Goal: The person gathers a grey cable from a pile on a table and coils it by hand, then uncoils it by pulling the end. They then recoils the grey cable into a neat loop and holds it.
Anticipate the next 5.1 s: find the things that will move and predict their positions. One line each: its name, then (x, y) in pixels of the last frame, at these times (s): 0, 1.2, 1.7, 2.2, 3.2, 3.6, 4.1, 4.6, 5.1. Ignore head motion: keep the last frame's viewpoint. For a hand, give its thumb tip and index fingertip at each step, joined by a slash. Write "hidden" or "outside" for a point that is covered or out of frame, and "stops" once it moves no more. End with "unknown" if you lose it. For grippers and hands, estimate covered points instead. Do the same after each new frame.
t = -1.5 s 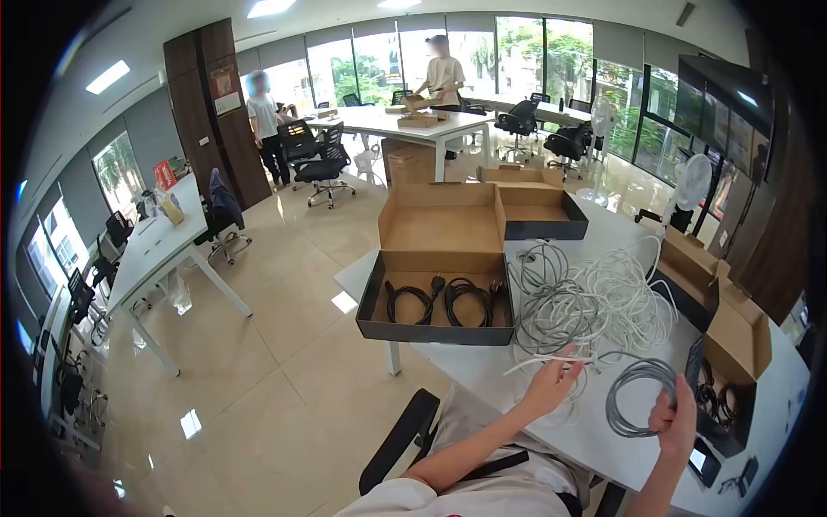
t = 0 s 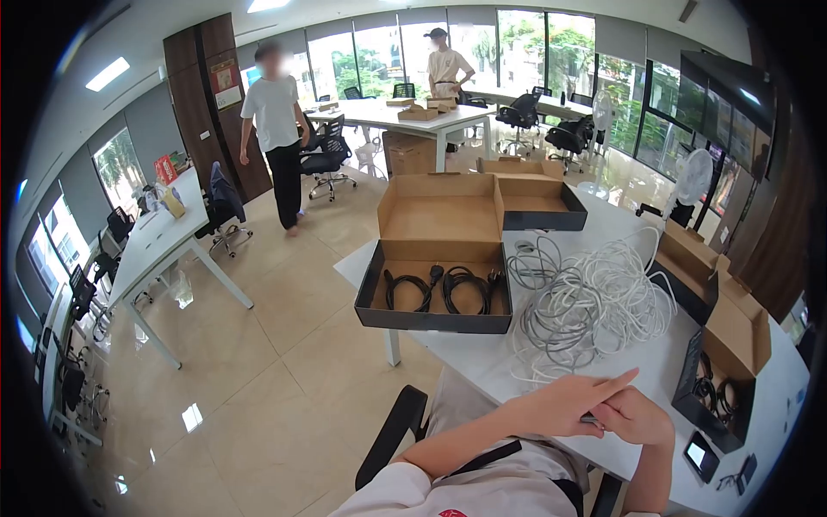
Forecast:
grey cable: (592, 416) (598, 327) (570, 294) (531, 261) (543, 277) (552, 286) (560, 299) (591, 315) (602, 344)
left hand: (607, 428)/(637, 373) (574, 313)/(571, 330) (532, 279)/(553, 271) (496, 255)/(512, 240) (503, 265)/(527, 255) (504, 276)/(528, 267) (520, 283)/(542, 277) (548, 300)/(562, 298) (578, 350)/(584, 339)
right hand: (596, 406)/(592, 417) (586, 387)/(571, 376) (599, 359)/(609, 348) (617, 380)/(620, 356) (588, 352)/(583, 338) (705, 334)/(695, 327) (660, 373)/(655, 371) (650, 395)/(643, 383) (605, 360)/(614, 346)

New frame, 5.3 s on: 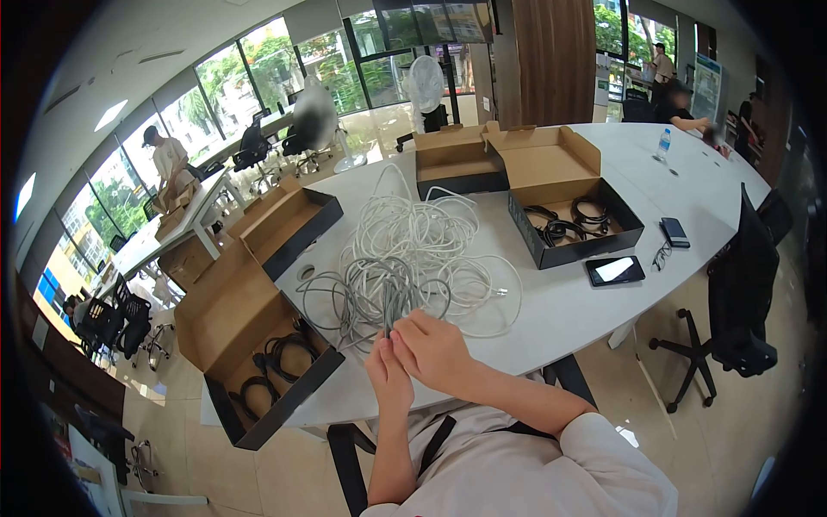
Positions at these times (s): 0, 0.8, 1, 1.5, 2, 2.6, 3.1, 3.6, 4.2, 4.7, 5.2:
grey cable: (397, 300) (378, 310) (385, 306) (395, 315) (384, 312) (298, 308) (351, 323) (429, 334) (362, 307) (434, 332) (438, 335)
left hand: (379, 340)/(388, 326) (353, 334)/(368, 340) (370, 339)/(378, 344) (351, 328)/(378, 316) (331, 308)/(362, 333) (249, 336)/(279, 344) (298, 326)/(319, 347) (380, 317)/(396, 341) (308, 318)/(335, 334) (383, 317)/(398, 342) (403, 319)/(408, 332)
right hand: (397, 338)/(402, 334) (417, 360)/(420, 332) (411, 300)/(419, 269) (406, 292)/(419, 300) (389, 280)/(393, 282) (434, 344)/(441, 357) (447, 304)/(438, 297) (452, 313)/(437, 287) (448, 306)/(436, 281) (460, 277)/(440, 284) (443, 327)/(440, 326)

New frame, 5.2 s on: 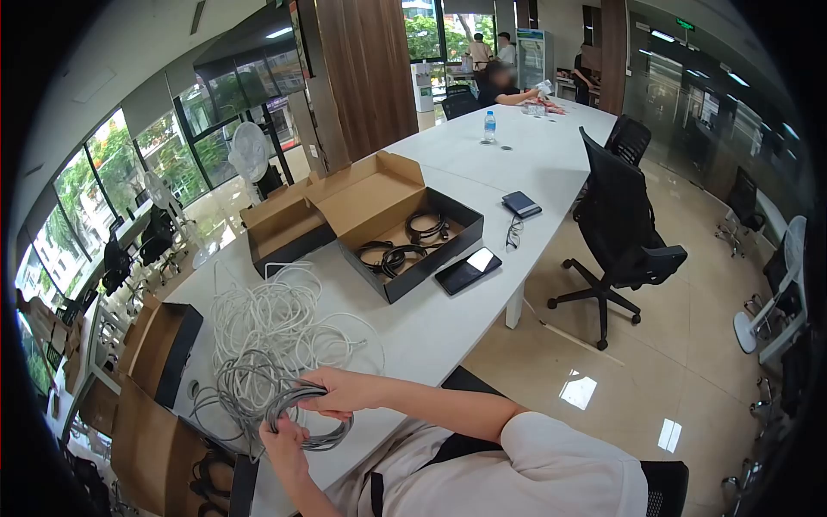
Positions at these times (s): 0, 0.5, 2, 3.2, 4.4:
grey cable: (308, 414) (317, 406) (304, 402) (314, 400) (297, 449)
left hand: (274, 410)/(286, 419) (309, 404)/(296, 413) (285, 395)/(275, 400) (279, 396)/(290, 410) (227, 484)/(260, 476)
right hand: (303, 408)/(302, 407) (329, 407)/(318, 409) (320, 391)/(304, 382) (309, 384)/(298, 379) (283, 386)/(280, 394)

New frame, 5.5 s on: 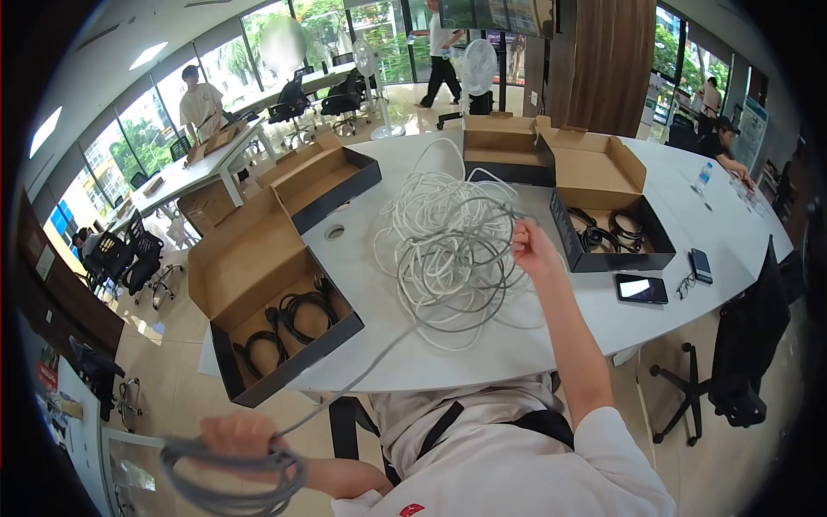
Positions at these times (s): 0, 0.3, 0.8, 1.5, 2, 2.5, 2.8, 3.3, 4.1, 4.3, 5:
grey cable: (235, 473) (206, 460) (190, 429) (474, 318) (461, 318) (464, 324) (457, 326) (410, 318) (370, 324) (359, 330) (327, 304)
left hand: (187, 451)/(224, 453) (163, 439)/(198, 447) (198, 433)/(164, 406) (454, 283)/(465, 282) (437, 285)/(451, 292) (432, 286)/(451, 291) (420, 287)/(431, 305) (354, 271)/(382, 285) (319, 278)/(348, 292) (313, 281)/(345, 294) (283, 290)/(301, 311)
right hand: (518, 219)/(522, 225) (529, 214)/(538, 225) (553, 212)/(556, 222) (489, 273)/(473, 267) (523, 288)/(520, 279) (491, 298)/(483, 296) (506, 268)/(505, 270) (510, 272)/(521, 270) (550, 269)/(541, 251) (555, 232)/(556, 216) (553, 219)/(544, 226)

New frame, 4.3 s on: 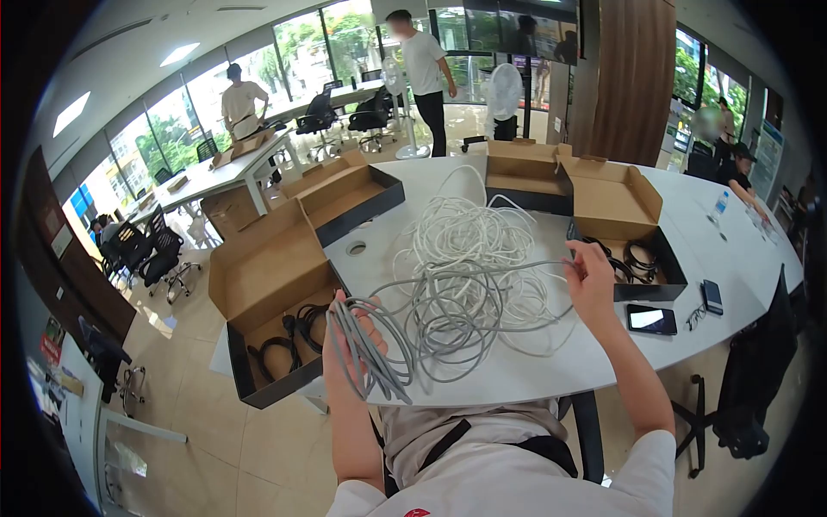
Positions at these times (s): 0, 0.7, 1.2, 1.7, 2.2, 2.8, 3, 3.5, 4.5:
grey cable: (375, 344) (346, 317) (352, 293) (366, 308) (457, 324) (464, 325) (464, 330) (555, 326) (552, 341)
left hand: (335, 294)/(364, 309) (305, 300)/(321, 321) (314, 301)/(331, 317) (307, 324)/(338, 335) (415, 332)/(422, 340) (459, 343)/(435, 298) (457, 354)/(420, 295) (374, 316)/(365, 281) (549, 338)/(539, 270)
right hand: (567, 262)/(569, 247) (567, 249)/(558, 256) (449, 363)/(452, 351) (462, 332)/(447, 330) (422, 398)/(411, 375) (475, 360)/(464, 327) (467, 366)/(458, 341) (580, 296)/(584, 285) (574, 317)/(576, 305)

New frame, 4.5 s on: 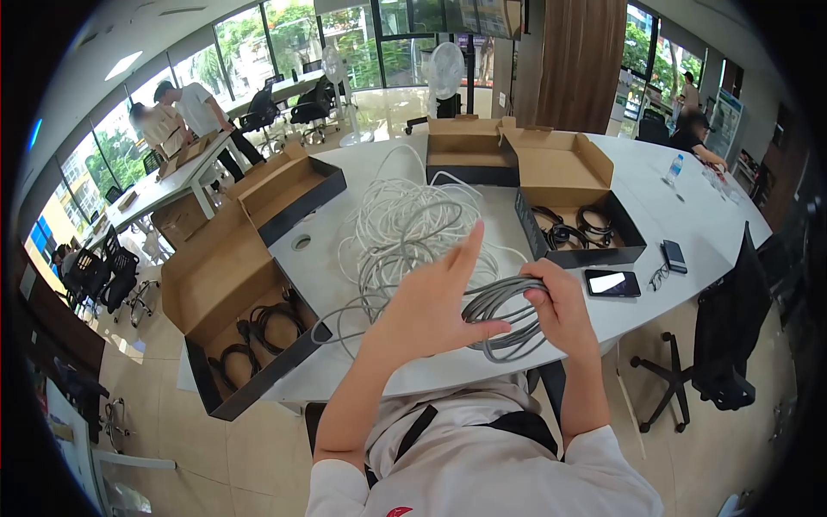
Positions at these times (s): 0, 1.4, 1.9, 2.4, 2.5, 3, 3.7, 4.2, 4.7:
grey cable: (504, 317) (309, 266) (404, 291) (406, 282) (412, 282) (418, 291) (400, 274) (417, 274) (436, 287)
left hand: (499, 315)/(479, 243) (266, 275)/(281, 306) (385, 308)/(371, 315) (414, 318)/(400, 318) (422, 321)/(407, 321) (428, 324)/(404, 335) (402, 304)/(382, 315) (410, 309)/(413, 306) (434, 262)/(406, 209)
right hand: (524, 290)/(525, 276) (445, 248)/(432, 248) (471, 248)/(458, 238) (492, 286)/(492, 265) (512, 245)/(512, 226) (439, 241)/(432, 253) (437, 241)/(415, 263) (444, 248)/(456, 253) (444, 265)/(441, 264)

